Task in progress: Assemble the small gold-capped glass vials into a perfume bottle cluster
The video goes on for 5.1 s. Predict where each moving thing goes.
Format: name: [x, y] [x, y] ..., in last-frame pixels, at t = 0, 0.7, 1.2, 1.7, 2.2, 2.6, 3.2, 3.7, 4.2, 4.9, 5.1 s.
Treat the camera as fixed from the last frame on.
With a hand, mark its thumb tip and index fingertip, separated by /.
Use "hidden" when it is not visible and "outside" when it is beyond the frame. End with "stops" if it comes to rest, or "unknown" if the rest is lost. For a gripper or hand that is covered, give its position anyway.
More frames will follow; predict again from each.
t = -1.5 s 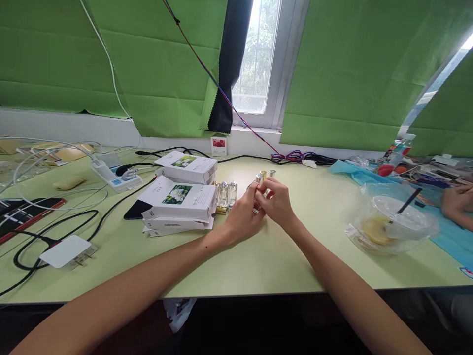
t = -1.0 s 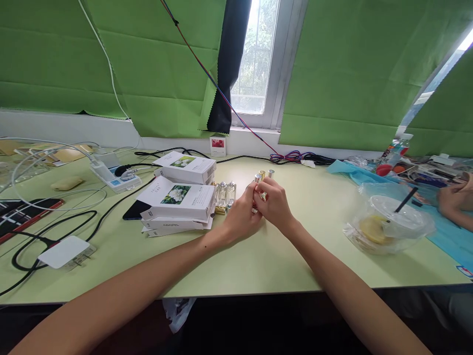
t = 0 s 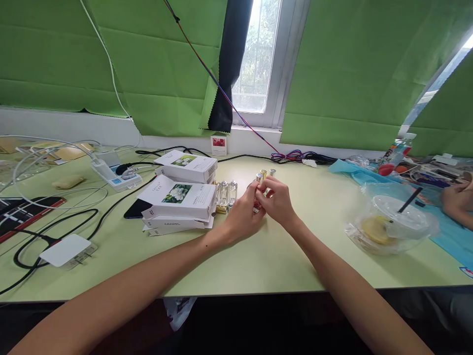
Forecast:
right hand: [258, 190]/[263, 197] [258, 190]/[264, 197] [258, 190]/[262, 198] [258, 190]/[263, 199] [258, 191]/[262, 199] [258, 189]/[262, 198] [258, 191]/[256, 192] [257, 190]/[257, 189] stops

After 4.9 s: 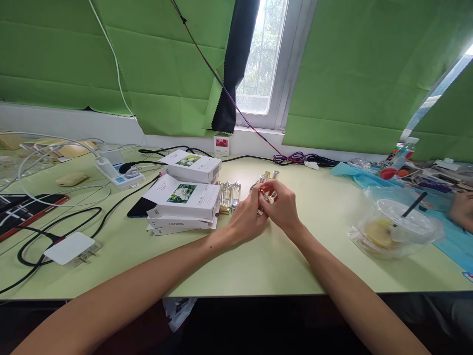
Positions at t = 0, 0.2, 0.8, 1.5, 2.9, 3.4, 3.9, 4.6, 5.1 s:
left hand: [264, 211]/[268, 186] [265, 211]/[268, 187] [265, 212]/[268, 188] [263, 214]/[267, 187] [261, 213]/[266, 189] [261, 212]/[263, 187] [262, 208]/[260, 187] [262, 202]/[259, 186] [276, 221]/[278, 220]

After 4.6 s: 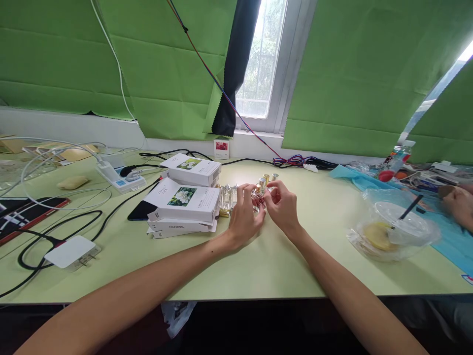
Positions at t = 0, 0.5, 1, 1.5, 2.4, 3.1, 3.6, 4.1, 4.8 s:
small clear glass perfume bottle: [255, 202] [251, 202] [251, 202] hidden hidden [242, 204] [245, 208] stops
left hand: [262, 205]/[259, 189] [276, 224]/[277, 223] [283, 238]/[269, 246] [284, 244]/[270, 248] [285, 243]/[272, 249] [289, 250]/[275, 253] [284, 243]/[279, 248] [276, 230]/[282, 231] [250, 208]/[251, 190]
right hand: [266, 191]/[266, 190] [259, 192]/[263, 200] [249, 200]/[260, 215] [244, 211]/[234, 195] [241, 213]/[232, 196] [243, 211]/[239, 206] [256, 201]/[250, 199] [257, 217]/[253, 216] [259, 217]/[257, 224]

